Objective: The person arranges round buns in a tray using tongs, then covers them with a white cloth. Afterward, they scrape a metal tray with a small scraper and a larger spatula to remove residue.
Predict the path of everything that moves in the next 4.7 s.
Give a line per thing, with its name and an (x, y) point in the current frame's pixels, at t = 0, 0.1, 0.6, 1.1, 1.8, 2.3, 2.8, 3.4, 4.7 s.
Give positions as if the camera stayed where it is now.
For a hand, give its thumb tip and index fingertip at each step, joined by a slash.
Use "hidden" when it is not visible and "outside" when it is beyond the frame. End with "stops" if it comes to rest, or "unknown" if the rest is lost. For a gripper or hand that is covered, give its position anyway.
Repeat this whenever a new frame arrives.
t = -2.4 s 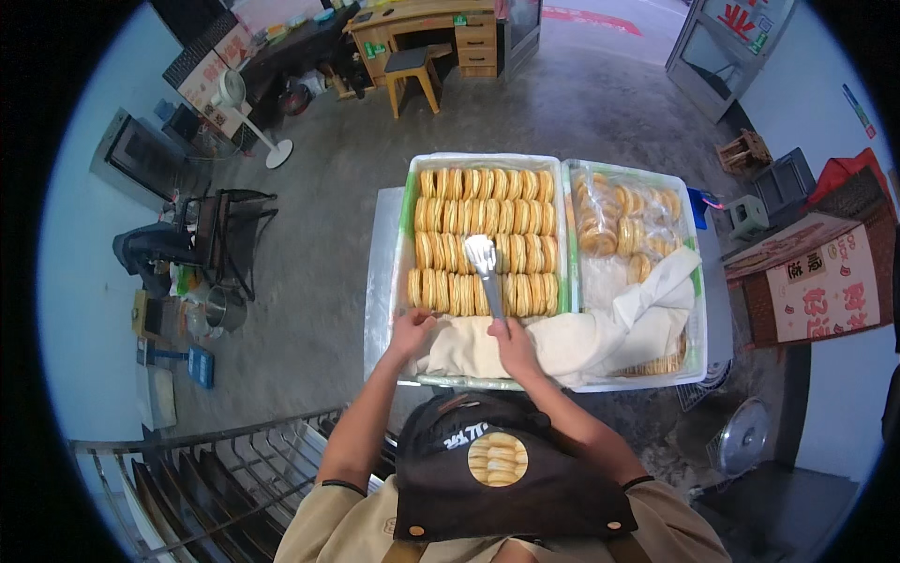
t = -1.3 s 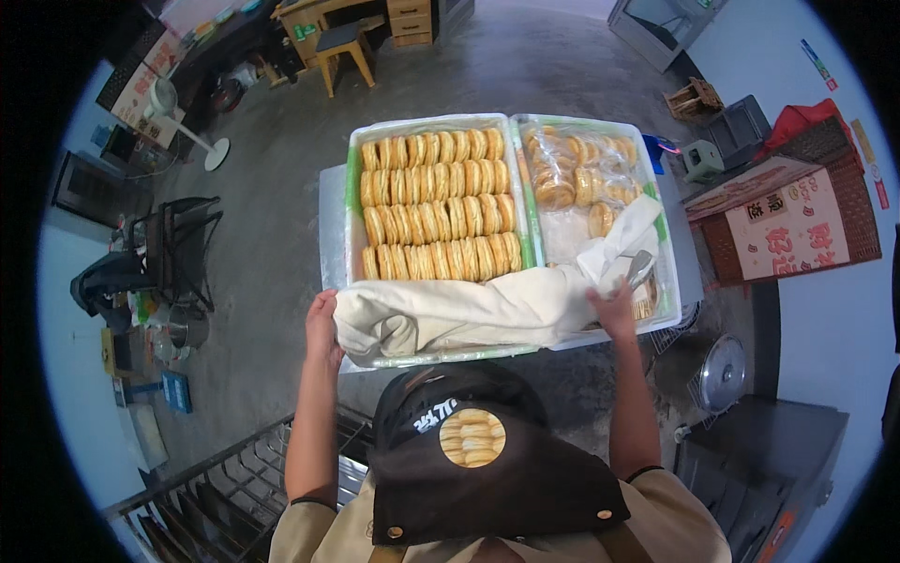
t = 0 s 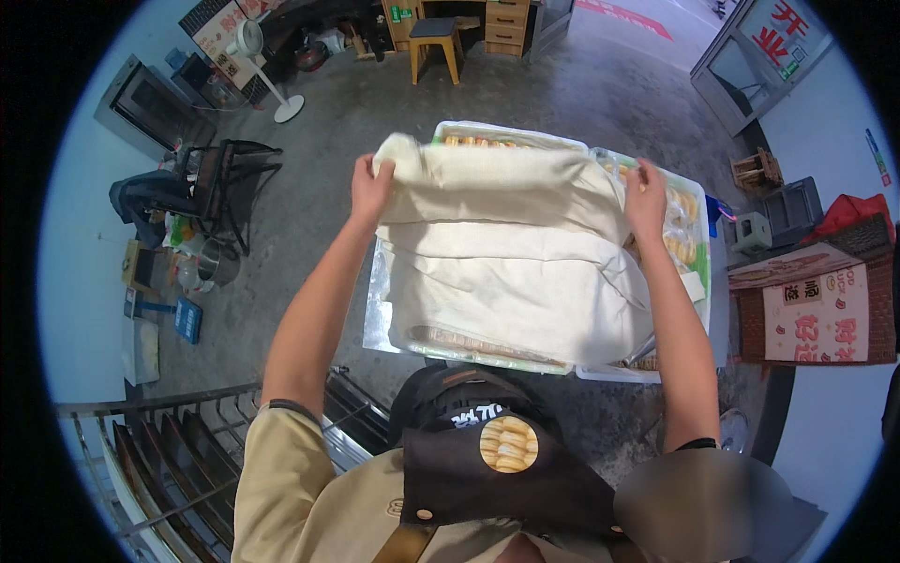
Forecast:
white cloth: (517, 293) (515, 287) (504, 286) (506, 269) (498, 269) (504, 288) (521, 285) (521, 268) (545, 252)
cream cloth: (499, 186) (500, 167) (513, 172) (511, 163) (497, 151) (514, 170) (538, 134) stops
left hand: (398, 167)/(384, 161) (401, 157)/(376, 152) (430, 179)/(406, 181) (425, 139)/(421, 139) (418, 143)/(413, 139) (443, 175)/(432, 173) (447, 258)/(448, 229) (446, 212)/(449, 187) (447, 174)/(442, 167)
right hand: (631, 179)/(634, 172) (628, 170)/(635, 159) (599, 187)/(614, 172) (620, 160)/(627, 148) (592, 148)/(596, 142) (569, 194)/(574, 178) (584, 263)/(589, 253) (601, 257)/(603, 242) (686, 252)/(690, 243)

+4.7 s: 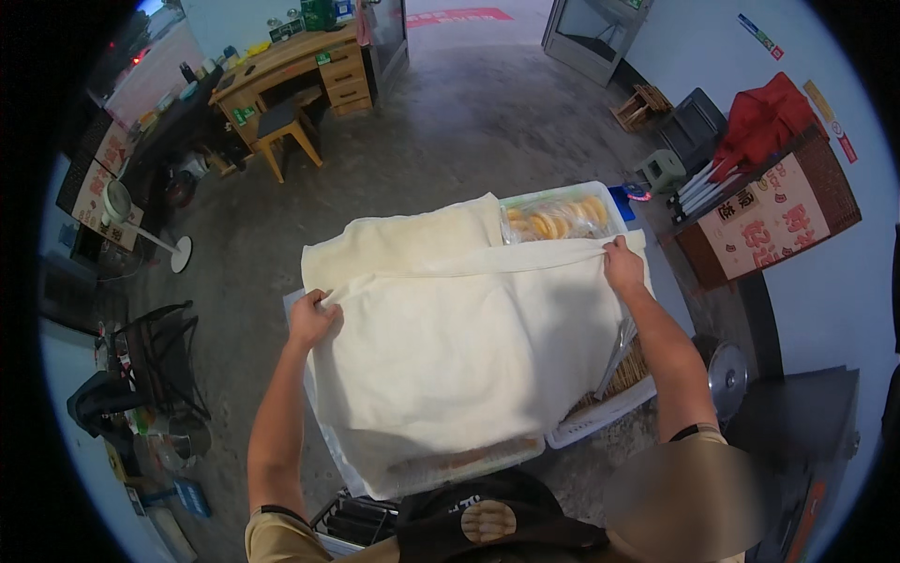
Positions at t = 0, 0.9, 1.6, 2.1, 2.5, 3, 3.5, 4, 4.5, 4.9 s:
metal tongs: (617, 356) (617, 356) (615, 356) (587, 360) (452, 315) (439, 348) hidden hidden hidden hidden
white cloth: (464, 345) (453, 314) (465, 342) (465, 342) (465, 342) (465, 342) hidden hidden hidden hidden
left hand: (333, 307)/(326, 301) (304, 278)/(303, 274) (398, 403)/(376, 382) (465, 500)/(440, 495) (516, 549)/(497, 552) (558, 562)/(548, 562) outside outside outside outside
right hand: (606, 257)/(606, 246) (600, 278)/(610, 261) (600, 362)/(630, 359) (553, 338)/(546, 334) (439, 295)/(426, 298) (472, 382)/(465, 383) outside outside outside outside

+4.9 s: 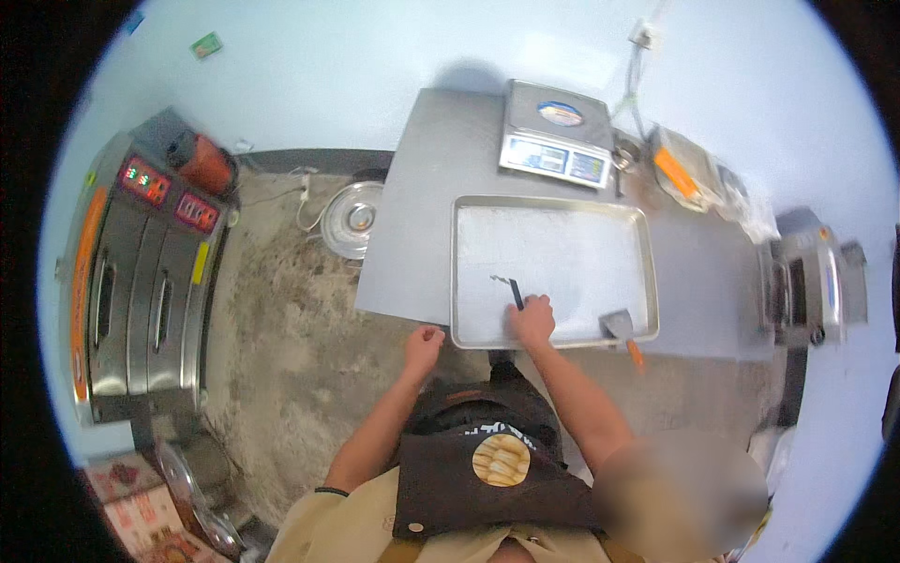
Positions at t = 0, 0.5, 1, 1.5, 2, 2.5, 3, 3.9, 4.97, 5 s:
metal baking tray: (553, 272) (547, 270) (550, 261) (551, 259) (552, 255) (540, 262) (532, 266) stops
small black scraper: (516, 294) (508, 298) (522, 294) (612, 228) (596, 217) (541, 209) (547, 216) (470, 205) (470, 219) (468, 224)
left hand: (442, 332)/(441, 332) (446, 339)/(441, 340) (450, 309)/(440, 309) (446, 276)/(442, 273) (443, 276)/(436, 273) (444, 274)/(439, 269) (444, 306)/(432, 298) (448, 321)/(444, 319) stops
right hand: (519, 308)/(528, 307) (518, 312)/(518, 307) (534, 301)/(534, 300) (614, 240)/(616, 239) (601, 227)/(600, 224) (547, 217)/(543, 213) (559, 222)/(557, 217) (483, 209)/(478, 208) (480, 221)/(470, 218) (479, 226)/(470, 223)

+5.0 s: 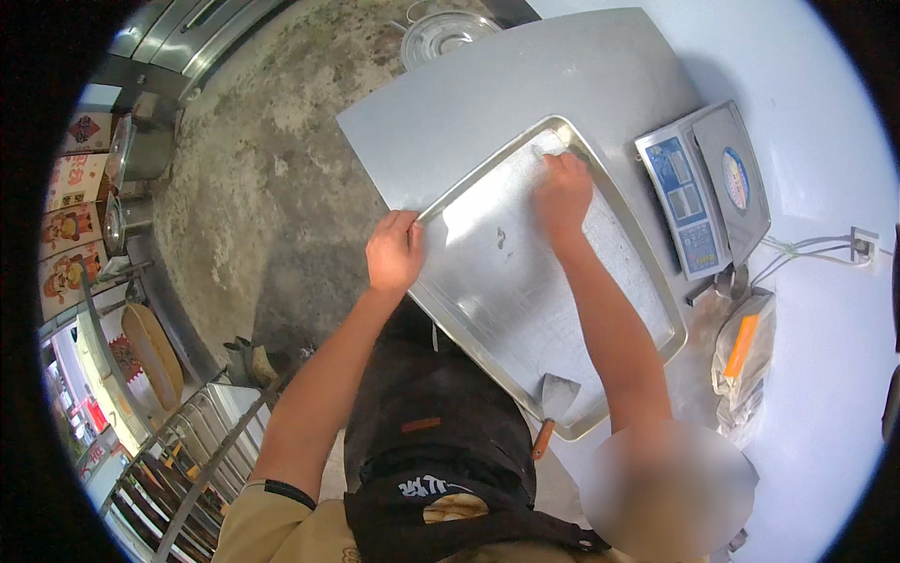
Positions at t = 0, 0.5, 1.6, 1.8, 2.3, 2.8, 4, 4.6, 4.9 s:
small black scraper: (543, 156) (521, 179) (544, 170) (570, 155) (543, 190) (553, 202) (576, 178) (462, 242) (548, 152)
left hand: (417, 224)/(415, 220) (414, 224)/(414, 220) (418, 223)/(417, 217) (418, 223)/(417, 218) (417, 224)/(416, 219) (416, 222)/(415, 219) (389, 240)/(387, 233) (386, 250)/(405, 244) (386, 248)/(408, 243)
right hand: (551, 171)/(546, 157) (532, 194)/(526, 185) (551, 182)/(548, 174) (577, 173)/(574, 162) (552, 207)/(549, 198) (556, 217)/(553, 211) (583, 196)/(580, 183) (475, 259)/(468, 247) (556, 170)/(551, 162)

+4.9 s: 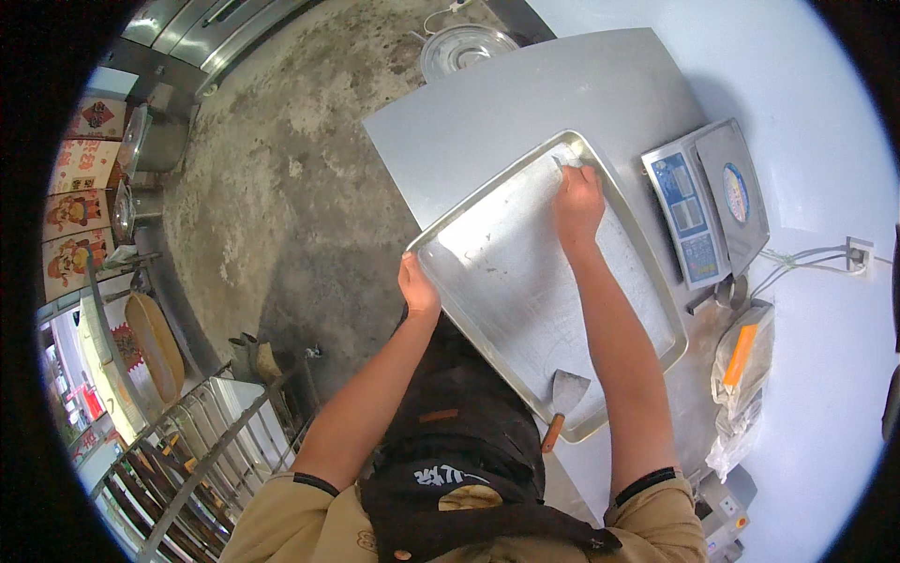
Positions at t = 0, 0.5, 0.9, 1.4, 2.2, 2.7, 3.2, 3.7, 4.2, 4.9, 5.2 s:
metal baking tray: (551, 283) (550, 282) (550, 282) (549, 283) (550, 283) (547, 280) (550, 279) (549, 279) (552, 278) (555, 294) (563, 301)
small black scraper: (560, 165) (517, 192) (463, 239) (540, 180) (452, 238) (438, 224) (472, 266) (451, 226) (458, 244) (513, 318) (547, 301)
left hand: (403, 250)/(423, 246) (403, 251)/(423, 249) (403, 250)/(423, 248) (406, 249)/(424, 248) (406, 247)/(428, 243) (410, 225)/(424, 234) (413, 220)/(421, 232) (417, 211)/(423, 225) (415, 201)/(421, 220) (417, 209)/(415, 219) (448, 348)/(448, 351)
right hand: (567, 182)/(563, 174) (523, 211)/(519, 200) (476, 251)/(472, 242) (545, 197)/(543, 189) (468, 251)/(458, 241) (459, 233)/(451, 225) (492, 273)/(481, 265) (477, 232)/(461, 226) (484, 249)/(471, 243) (533, 320)/(520, 312) (542, 297)/(539, 286)

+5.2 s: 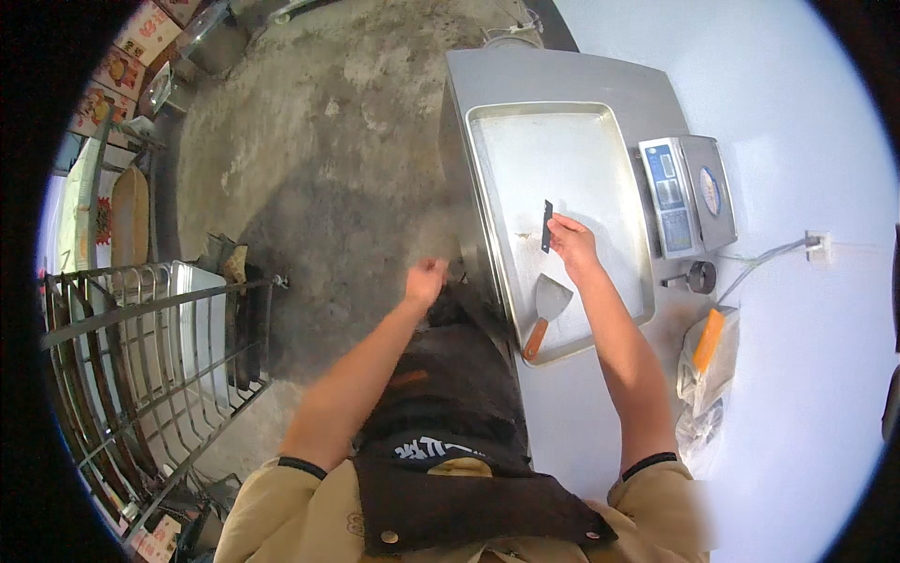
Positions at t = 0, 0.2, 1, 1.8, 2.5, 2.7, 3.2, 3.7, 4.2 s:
small black scraper: (547, 227) (552, 240) (590, 301) (616, 289) (596, 256) (584, 242) (529, 216) (613, 270) (617, 259)
wooden-handled metal spatula: (546, 312) (546, 312) (549, 305) (521, 91) (527, 108) (529, 108) (533, 109) (521, 110) (523, 115)
left hand: (441, 260)/(437, 269) (452, 295)/(447, 299) (524, 323)/(512, 321) (496, 106)/(494, 94) (501, 121)/(499, 109) (501, 121)/(500, 109) (505, 123)/(501, 110) (496, 128)/(488, 116) (499, 131)/(490, 118)
right hand: (544, 219)/(542, 215) (554, 234)/(551, 229) (596, 298)/(596, 294) (615, 295)/(617, 293) (595, 265)/(598, 261) (584, 253)/(585, 249) (532, 234)/(535, 223) (613, 272)/(616, 273) (616, 263)/(619, 263)

